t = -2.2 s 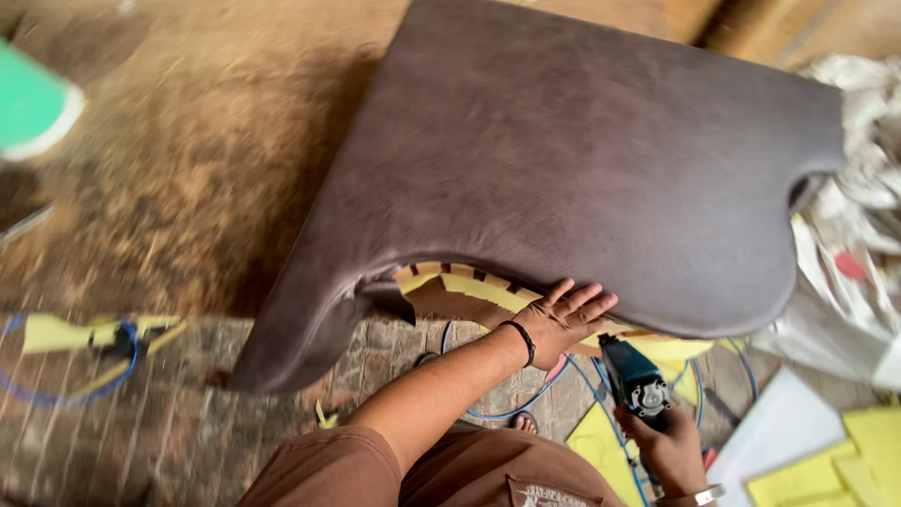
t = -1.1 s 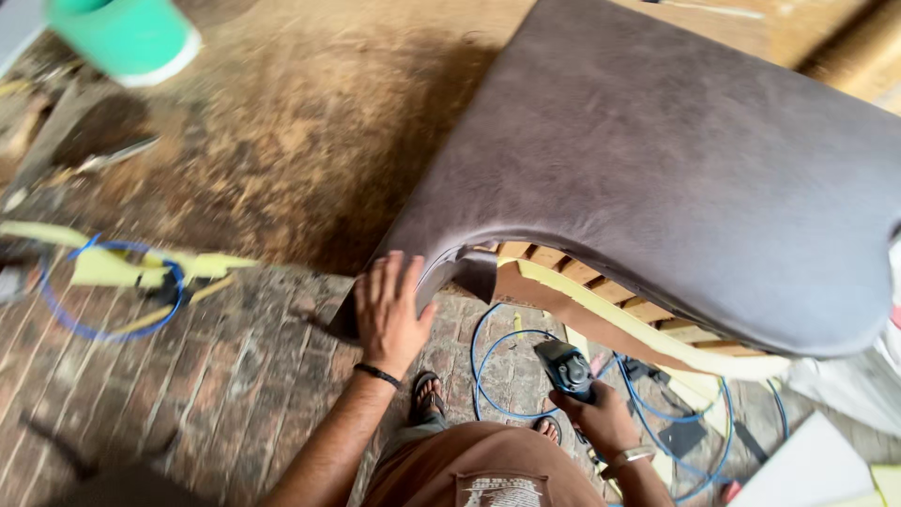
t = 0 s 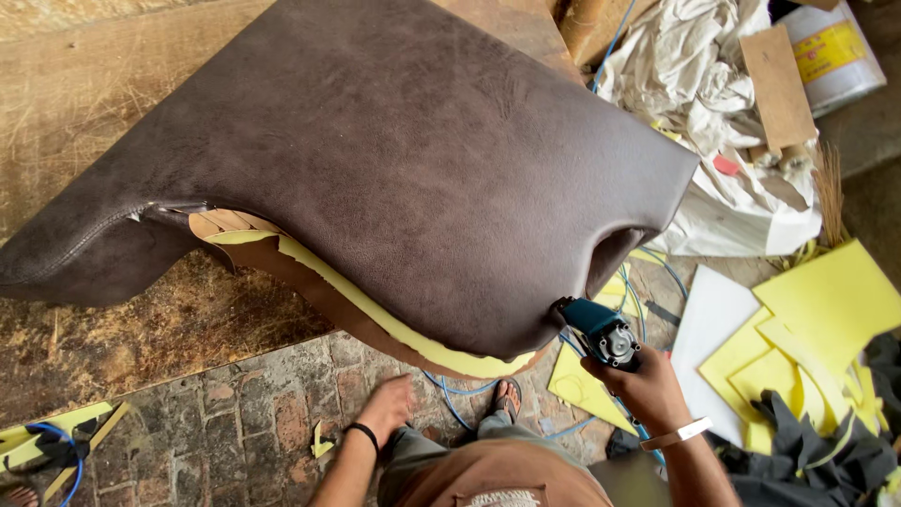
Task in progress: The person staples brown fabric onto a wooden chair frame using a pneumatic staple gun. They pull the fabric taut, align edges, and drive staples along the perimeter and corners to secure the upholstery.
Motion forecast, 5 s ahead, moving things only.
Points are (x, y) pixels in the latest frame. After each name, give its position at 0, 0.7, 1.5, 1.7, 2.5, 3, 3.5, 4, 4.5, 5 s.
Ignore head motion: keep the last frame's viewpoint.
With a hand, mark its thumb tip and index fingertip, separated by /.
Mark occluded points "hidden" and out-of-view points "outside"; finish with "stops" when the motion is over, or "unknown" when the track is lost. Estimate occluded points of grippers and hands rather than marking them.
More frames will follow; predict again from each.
blue pneumatic staple gun: (600, 335) (490, 232) (473, 126) (545, 73) (468, 291) (497, 306) (408, 136) (500, 170) stops
brown upholstered wooden chair frame: (401, 176) (365, 177) (342, 122) (371, 95) (383, 139) (413, 131) stops
left hand: (411, 375)/(410, 376) (377, 357)/(396, 341) (217, 143)/(215, 167) (340, 23)/(322, 19) (346, 287)/(363, 262) (320, 332)/(328, 295) (305, 292)/(313, 294) (307, 304)/(320, 300) (420, 262)/(430, 261) (458, 292)/(483, 221)
right hand: (590, 368)/(604, 372) (497, 272)/(480, 221) (494, 167)/(523, 104) (542, 122)/(574, 79) (474, 326)/(484, 292) (501, 341)/(506, 304) (405, 165)/(386, 123) (393, 284)/(414, 269) (459, 296)/(480, 288) (460, 289)/(475, 290)

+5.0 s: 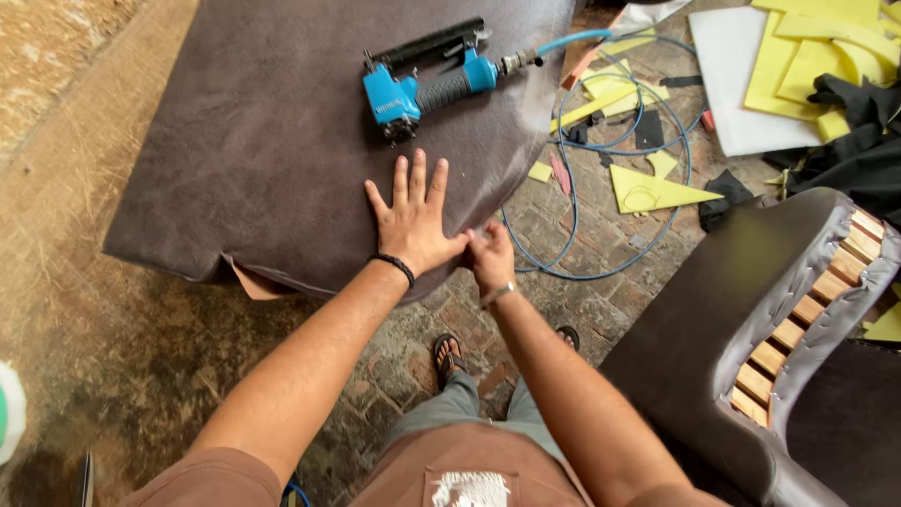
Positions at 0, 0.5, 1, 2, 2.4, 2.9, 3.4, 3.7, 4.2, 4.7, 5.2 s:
blue pneumatic staple gun: (422, 87) (404, 86) (526, 223) (608, 266) (628, 172) (605, 84) outside outside outside stops
left hand: (466, 240)/(439, 160) (453, 248)/(434, 160) (456, 247)/(443, 160) (512, 194)/(485, 128) (549, 23)/outside outside (579, 37)/outside (572, 3)/outside outside (581, 0)/(579, 0) (582, 7)/(574, 7)
right hand: (470, 232)/(485, 221) (422, 136)/(409, 45) (512, 257)/(523, 230) (588, 266)/(585, 276) (613, 179)/(618, 189) (589, 102)/(597, 112) (649, 15)/(661, 4) outside (552, 81)/(549, 68) (542, 42)/(538, 40) (570, 55)/(568, 49)

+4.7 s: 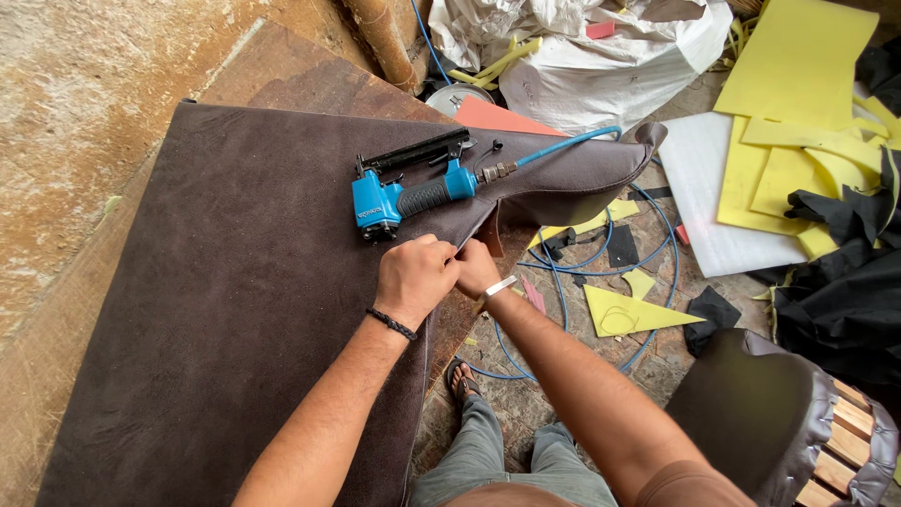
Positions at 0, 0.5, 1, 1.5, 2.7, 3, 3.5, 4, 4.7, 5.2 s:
blue pneumatic staple gun: (408, 187) (408, 187) (399, 177) (544, 248) (491, 252) (489, 250) (498, 255) (499, 287) (476, 267) (476, 273)
left hand: (452, 258)/(452, 253) (456, 257)/(451, 250) (455, 247)/(439, 217) (467, 238)/(428, 154) (457, 229)/(424, 150) (455, 226)/(426, 150) (457, 227)/(424, 151) (434, 267)/(378, 198) (429, 256)/(372, 188) (428, 257)/(371, 189)
right hand: (436, 260)/(436, 251) (467, 272)/(465, 264) (404, 228)/(385, 148) (529, 286)/(534, 285) (484, 284)/(491, 271) (478, 277)/(487, 265) (484, 286)/(496, 286) (493, 320)/(493, 315) (462, 295)/(462, 282) (460, 300)/(462, 295)

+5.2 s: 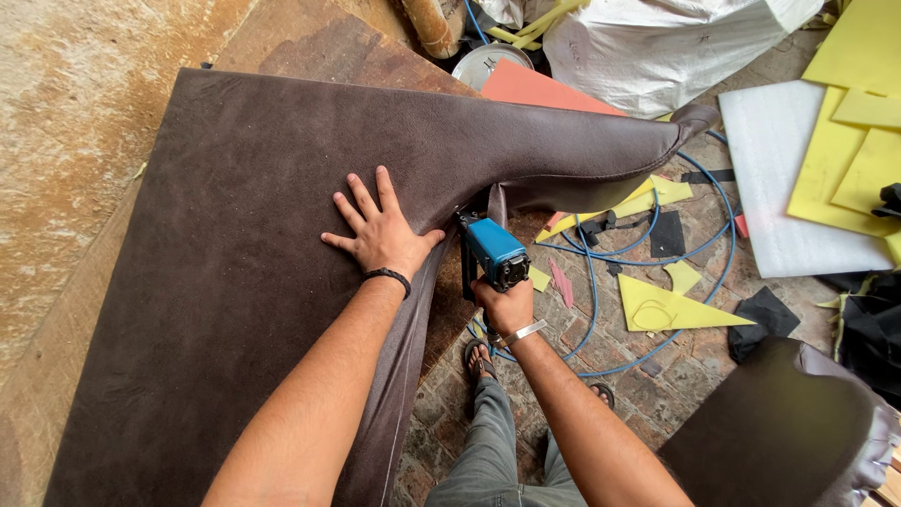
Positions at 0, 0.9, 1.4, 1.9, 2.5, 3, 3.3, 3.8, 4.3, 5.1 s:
blue pneumatic staple gun: (491, 256) (474, 280) (469, 281) (474, 280) (470, 279) (473, 278) (468, 293) (460, 320) (458, 344) (449, 356)
left hand: (441, 238)/(380, 166) (417, 276)/(361, 216) (416, 274)/(363, 218) (415, 274)/(364, 217) (413, 272)/(363, 216) (417, 272)/(366, 217) (414, 303)/(367, 233) (409, 312)/(362, 251) (414, 318)/(366, 251) (391, 364)/(327, 316)
right hand: (476, 283)/(478, 278) (462, 307)/(455, 278) (459, 307)/(452, 285) (461, 306)/(452, 282) (458, 303)/(449, 282) (457, 301)/(447, 284) (462, 323)/(449, 306) (453, 346)/(438, 329) (453, 371)/(436, 354) (442, 381)/(425, 366)

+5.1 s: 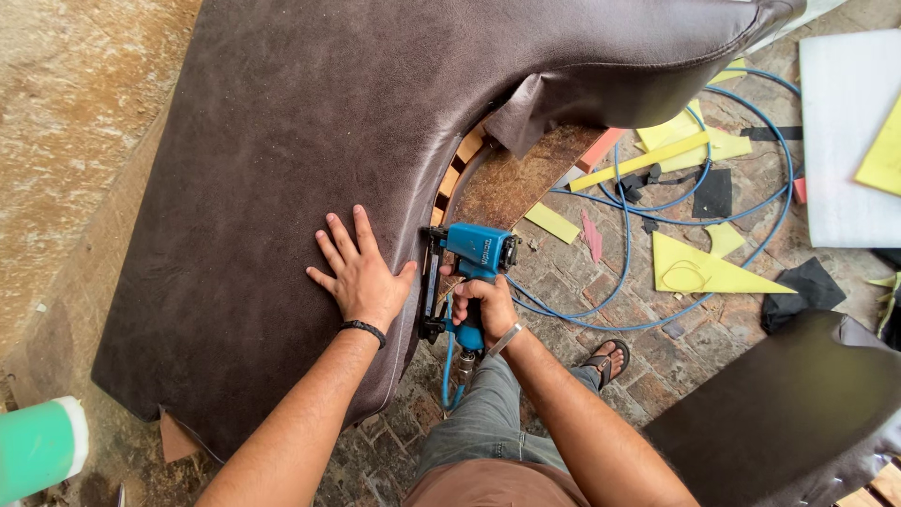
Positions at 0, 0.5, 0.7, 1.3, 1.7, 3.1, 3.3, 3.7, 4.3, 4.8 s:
blue pneumatic staple gun: (470, 266) (479, 265) (497, 284) (292, 393) (175, 447) (151, 439) (154, 444) (146, 439) (145, 446) (143, 456)
left hand: (411, 267)/(355, 207) (412, 268)/(355, 211) (417, 265)/(359, 209) (278, 443)/(234, 394) (168, 479)/(150, 458) (99, 463)/(106, 456) (101, 440)/(103, 431) (124, 433)/(132, 427) (100, 436)/(103, 435) (114, 470)/(116, 467)
right hand: (460, 288)/(445, 273) (470, 287)/(456, 272) (492, 305)/(471, 286) (290, 426)/(282, 394) (165, 483)/(163, 452) (139, 457)/(165, 430) (141, 465)/(170, 436) (134, 461)/(161, 432) (136, 467)/(157, 441) (136, 478)/(153, 452)

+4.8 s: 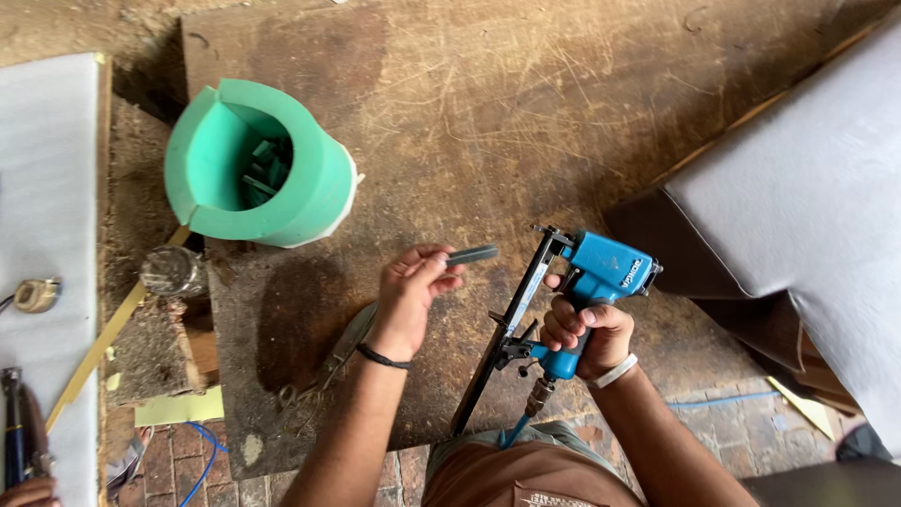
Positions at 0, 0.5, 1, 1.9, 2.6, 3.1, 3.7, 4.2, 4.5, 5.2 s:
blue pneumatic staple gun: (581, 289) (620, 310) (821, 406) outside outside outside outside outside outside outside
strip of staples: (470, 255) (562, 309) hidden hidden hidden hidden hidden hidden hidden hidden
left hand: (442, 256)/(450, 256) (545, 299)/(560, 298) (726, 356)/(727, 378) outside outside outside outside outside outside outside
right hand: (589, 316)/(552, 282) (634, 335)/(600, 298) (805, 433)/(781, 380) outside outside outside outside outside outside outside

